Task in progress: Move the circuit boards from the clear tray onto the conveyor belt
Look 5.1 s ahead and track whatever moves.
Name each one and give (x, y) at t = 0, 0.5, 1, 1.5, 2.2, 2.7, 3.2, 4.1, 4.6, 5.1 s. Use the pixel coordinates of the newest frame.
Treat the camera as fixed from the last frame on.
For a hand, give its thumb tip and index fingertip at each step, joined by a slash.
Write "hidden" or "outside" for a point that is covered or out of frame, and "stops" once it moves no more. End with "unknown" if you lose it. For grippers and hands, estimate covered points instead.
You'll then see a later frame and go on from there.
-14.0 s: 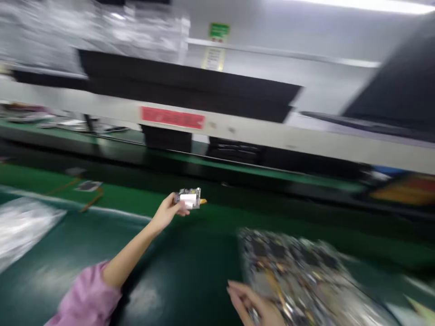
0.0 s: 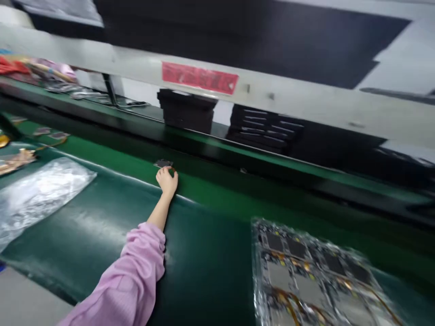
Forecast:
circuit board with orange ribbon cable: (164, 165) (170, 164) (261, 255) outside outside outside outside outside outside outside
left hand: (177, 174)/(173, 170) (177, 166)/(168, 157) (254, 229)/(247, 229) outside (245, 319)/(260, 307) stops

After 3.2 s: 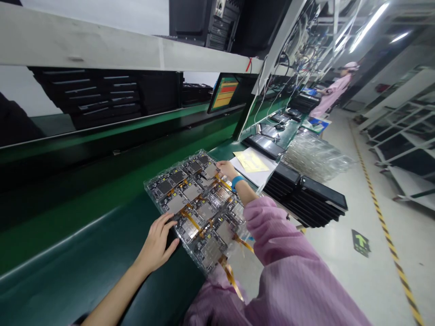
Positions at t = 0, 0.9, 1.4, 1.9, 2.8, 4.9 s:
circuit board with orange ribbon cable: (211, 171) (224, 160) (220, 165) (217, 170) (215, 169) hidden
left hand: (175, 237)/(177, 223) (176, 237)/(177, 223) (176, 237)/(177, 223) (176, 236)/(178, 223) (176, 236)/(178, 223) outside
right hand: (214, 160)/(217, 160) (231, 157)/(230, 158) unknown

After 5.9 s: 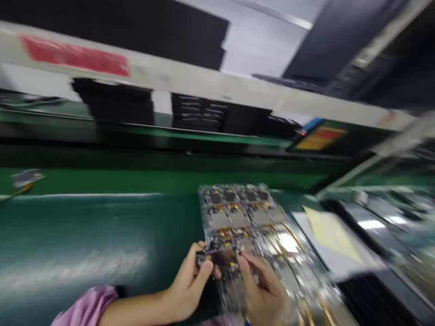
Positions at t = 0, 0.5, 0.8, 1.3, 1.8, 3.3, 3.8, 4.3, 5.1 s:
circuit board with orange ribbon cable: (219, 258) (252, 261) (227, 251) stops
circuit board with orange ribbon cable: (27, 177) hidden hidden hidden hidden (93, 171) (126, 179) (181, 192) (308, 258)
left hand: (209, 257)/(211, 262) (209, 273)/(211, 271) (198, 246)/(200, 247) (200, 251)/(203, 251) (204, 258)/(207, 255) (102, 175)/(86, 171) unknown

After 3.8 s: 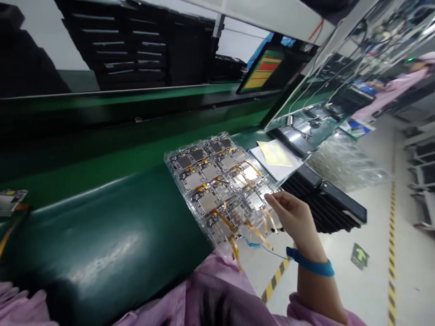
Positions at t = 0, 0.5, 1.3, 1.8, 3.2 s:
circuit board with orange ribbon cable: (44, 183) (168, 169) (261, 181) (242, 187) (230, 189)
right hand: (264, 195)/(269, 203) (260, 196)/(255, 195) (276, 178)/(274, 182) (239, 182)/(242, 190) (234, 184)/(236, 190)

